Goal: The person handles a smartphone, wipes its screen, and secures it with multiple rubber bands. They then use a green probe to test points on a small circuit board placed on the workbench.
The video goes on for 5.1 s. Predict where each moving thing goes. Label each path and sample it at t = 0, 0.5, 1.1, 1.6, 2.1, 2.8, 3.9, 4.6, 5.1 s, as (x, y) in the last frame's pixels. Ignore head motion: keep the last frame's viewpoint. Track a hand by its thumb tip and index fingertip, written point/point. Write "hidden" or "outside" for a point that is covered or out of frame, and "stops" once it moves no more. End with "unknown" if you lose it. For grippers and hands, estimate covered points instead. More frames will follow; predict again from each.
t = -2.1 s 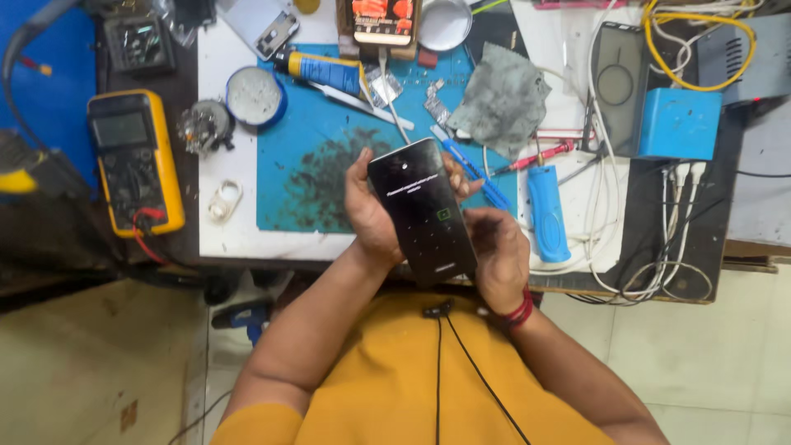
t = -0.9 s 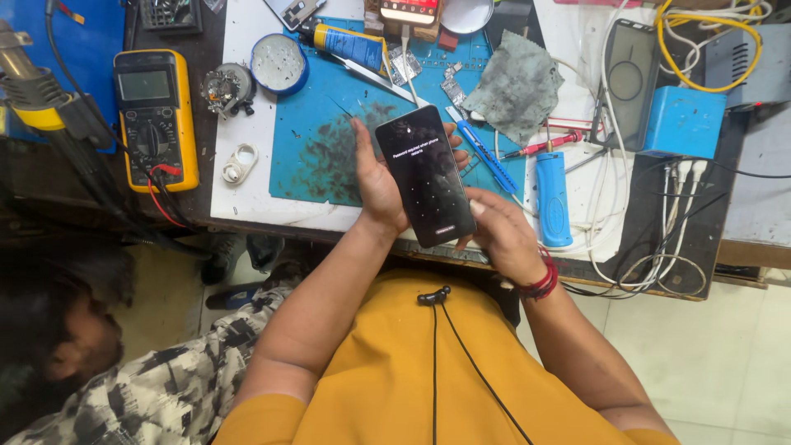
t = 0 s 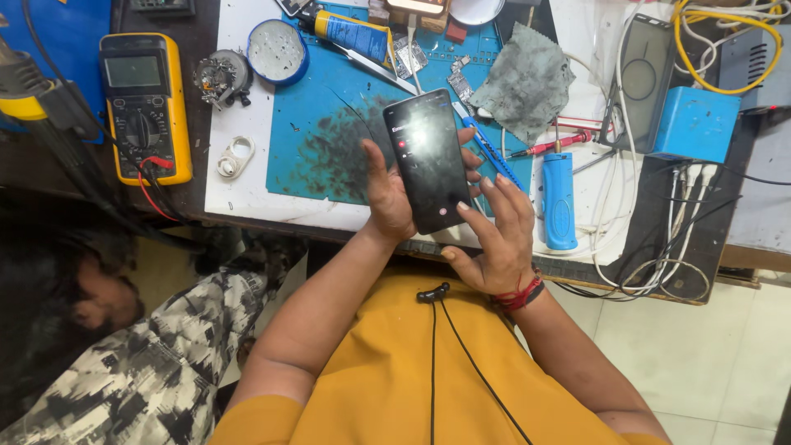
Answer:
smartphone with iridescent back: (428, 162) (429, 163) (431, 163) (431, 164) (437, 165) (440, 168) (436, 169) (445, 164) (374, 183)
left hand: (355, 142)/(466, 128) (355, 141)/(464, 135) (355, 143)/(468, 135) (358, 144)/(467, 135) (369, 154)/(465, 132) (373, 155)/(474, 143) (370, 156)/(473, 141) (390, 140)/(480, 151) (366, 172)/(411, 142)
right hand: (440, 245)/(460, 202) (443, 244)/(454, 211) (445, 248)/(458, 216) (442, 249)/(450, 220) (421, 246)/(435, 187) (441, 243)/(459, 186) (456, 251)/(468, 205) (494, 238)/(502, 198) (458, 180)/(464, 152)

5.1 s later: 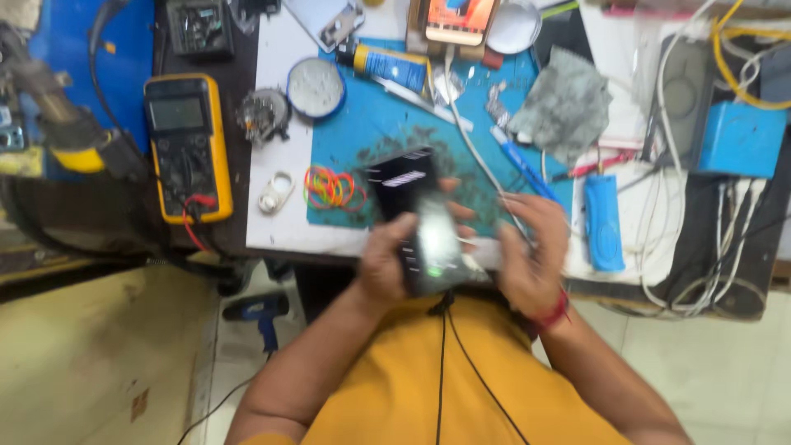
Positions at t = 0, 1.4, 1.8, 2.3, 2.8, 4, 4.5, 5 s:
smartphone with iridescent back: (417, 221) (473, 199) (473, 199) (469, 228) (435, 154) (487, 216) (455, 201) (462, 233)
neon yellow rubber band: hidden (499, 226) (571, 226) (531, 226) (596, 202) (500, 189) (498, 214) (505, 233)
left hand: (409, 212)/(449, 176) (483, 226)/(481, 218) (506, 236)/(494, 190) (494, 251)/(515, 195) (468, 153)/(450, 76) (507, 261)/(519, 169) (479, 226)/(473, 151) (481, 274)/(517, 202)
right hand: (499, 214)/(505, 187) (509, 244)/(498, 239) (530, 241)/(588, 181) (514, 263)/(538, 177) (724, 277)/(688, 224) (609, 149)/(560, 130) (563, 277)/(540, 284) (508, 234)/(508, 197)

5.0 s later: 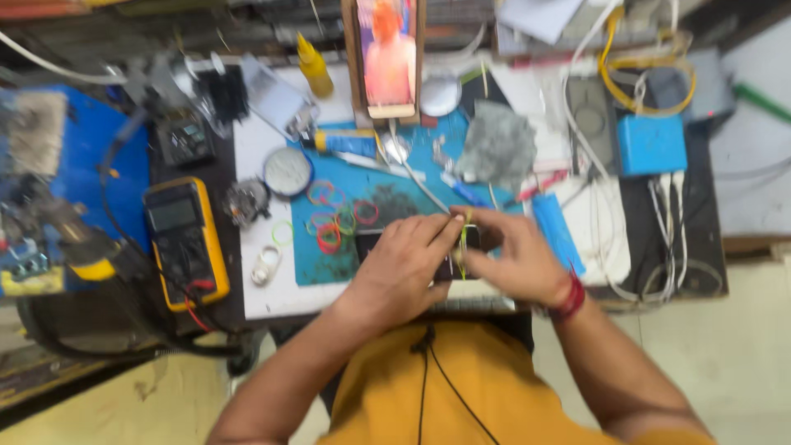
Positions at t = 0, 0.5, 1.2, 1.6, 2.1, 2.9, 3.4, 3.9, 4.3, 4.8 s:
smartphone with iridescent back: (418, 253) (416, 241) (419, 257) (423, 263) (426, 265) (417, 260) (394, 231) (396, 239) stops
neon yellow rubber band: (463, 247) (437, 217) (469, 253) (473, 265) (478, 269) (470, 260) (444, 220) (448, 223) (449, 225) (444, 228)
left hand: (447, 287)/(459, 216) (444, 254)/(415, 199) (446, 282)/(455, 224) (452, 281)/(448, 265) (454, 281)/(443, 280) (442, 273)/(437, 269) (427, 234)/(432, 193) (436, 237)/(429, 214) stops
right hand: (465, 247)/(460, 215) (463, 246)/(463, 229) (496, 200)/(475, 216) (484, 211)/(474, 240) (495, 213)/(497, 250) (482, 190)/(474, 210) (478, 217)/(478, 209) (487, 206)/(485, 195) (461, 216)/(463, 202) (452, 221)/(453, 211)

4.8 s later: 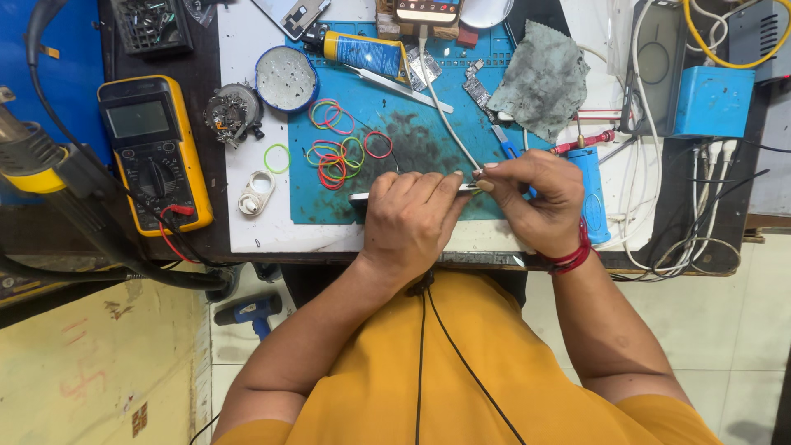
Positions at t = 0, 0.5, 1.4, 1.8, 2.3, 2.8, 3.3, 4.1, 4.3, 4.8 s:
smartphone with iridescent back: (414, 199) (418, 198) (419, 198) (419, 196) (422, 200) (428, 212) (430, 213) (422, 241) stops
neon yellow rubber band: (475, 190) (481, 190) hidden hidden (487, 187) (477, 186) (470, 186) (435, 177) (435, 181) (431, 186)
left hand: (466, 198)/(458, 174) (463, 201)/(460, 172) (449, 202)/(477, 182) (453, 203)/(478, 184) (455, 201)/(472, 172) (455, 216)/(459, 189) (458, 216)/(460, 190) (393, 177)/(453, 209) (392, 178)/(455, 219) (397, 180)/(448, 220)
right hand: (483, 182)/(488, 171) (509, 159)/(497, 163) (495, 130)/(489, 184) (492, 129)/(491, 183) (506, 169)/(505, 161) (488, 202)/(502, 195) (482, 213)/(491, 205) (464, 208)/(472, 182) (458, 214)/(467, 189) (454, 212)/(472, 207)

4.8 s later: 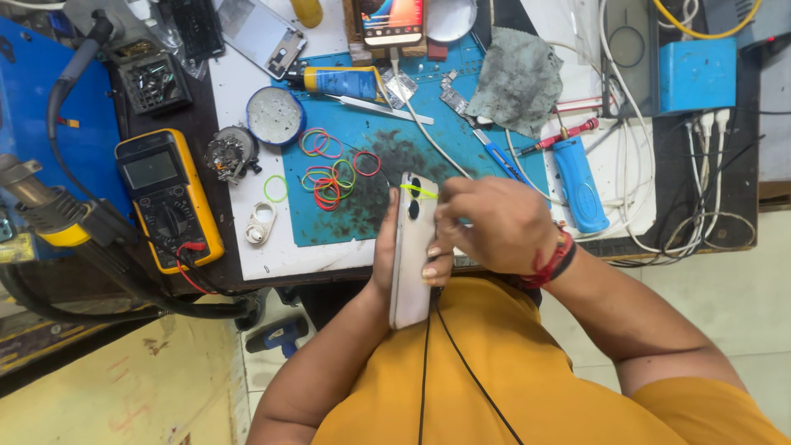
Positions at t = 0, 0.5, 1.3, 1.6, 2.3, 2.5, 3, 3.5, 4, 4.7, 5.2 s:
smartphone with iridescent back: (414, 250) (409, 254) (404, 250) (408, 242) (408, 244) (399, 242) (406, 236) (412, 240) (404, 251) (378, 231) (432, 212)
neon yellow rubber band: (419, 192) (422, 196) (394, 192) (388, 191) (383, 198) (372, 196) (383, 195) (390, 196) (378, 206) (328, 194) (383, 217)
pink rubber band: (365, 163) (365, 163) (365, 163) (365, 163) (365, 163) (365, 163) (365, 163) (365, 163) (365, 163) (413, 127) (471, 220)
silver tweezers: (386, 109) (386, 109) (386, 109) (386, 109) (366, 116) (391, 120) (436, 203) (447, 208) (455, 109) (484, 102) (484, 102)
left hand: (386, 191)/(439, 222) (394, 196)/(446, 227) (372, 203)/(439, 196) (351, 201)/(431, 186) (348, 203)/(426, 182) (340, 206)/(425, 185) (350, 208)/(414, 179) (358, 208)/(429, 186) (344, 207)/(427, 186) (351, 224)/(362, 207) (443, 269)/(464, 248)
right hand: (438, 212)/(450, 204) (436, 207)/(431, 177) (489, 165)/(486, 148) (458, 139)/(448, 120) (363, 120)/(379, 112) (390, 127)/(398, 114) (432, 211)/(434, 194) (451, 213)/(453, 199) (463, 140)/(463, 122) (427, 138)/(429, 129) (484, 233)/(485, 218)

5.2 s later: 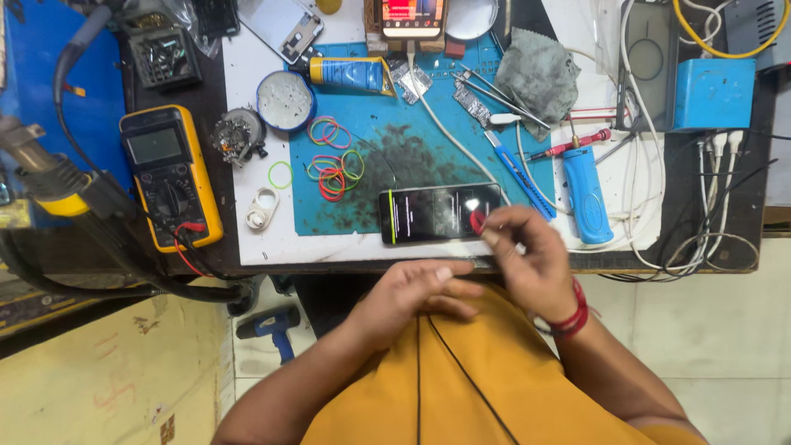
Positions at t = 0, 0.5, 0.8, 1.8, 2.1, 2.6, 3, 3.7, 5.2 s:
smartphone with iridescent back: (441, 214) (441, 214) (441, 214) (435, 182) (412, 161) (425, 193) (418, 182) (414, 211) (382, 205)
neon yellow rubber band: (393, 216) (393, 216) hidden hidden (408, 242) hidden hidden (357, 199) (351, 161)
pink rubber band: (477, 221) (509, 271) (551, 222) (463, 190) (558, 222) (450, 187) (446, 176) (471, 225) (411, 258)
left hand: (445, 268)/(467, 249) (460, 242)/(462, 236) (474, 240)/(470, 170) (451, 218)/(439, 139) (438, 159)/(414, 84) (461, 238)/(453, 153) (449, 218)/(434, 139) (455, 231)/(474, 192) (309, 156)/(396, 159)
right hand: (489, 235)/(491, 221) (520, 286)/(504, 292) (502, 241)/(554, 165) (481, 249)/(491, 234) (662, 269)/(677, 226) (492, 173)/(496, 92) (503, 208)/(479, 201) (493, 190)/(481, 188) (439, 259)/(424, 235)

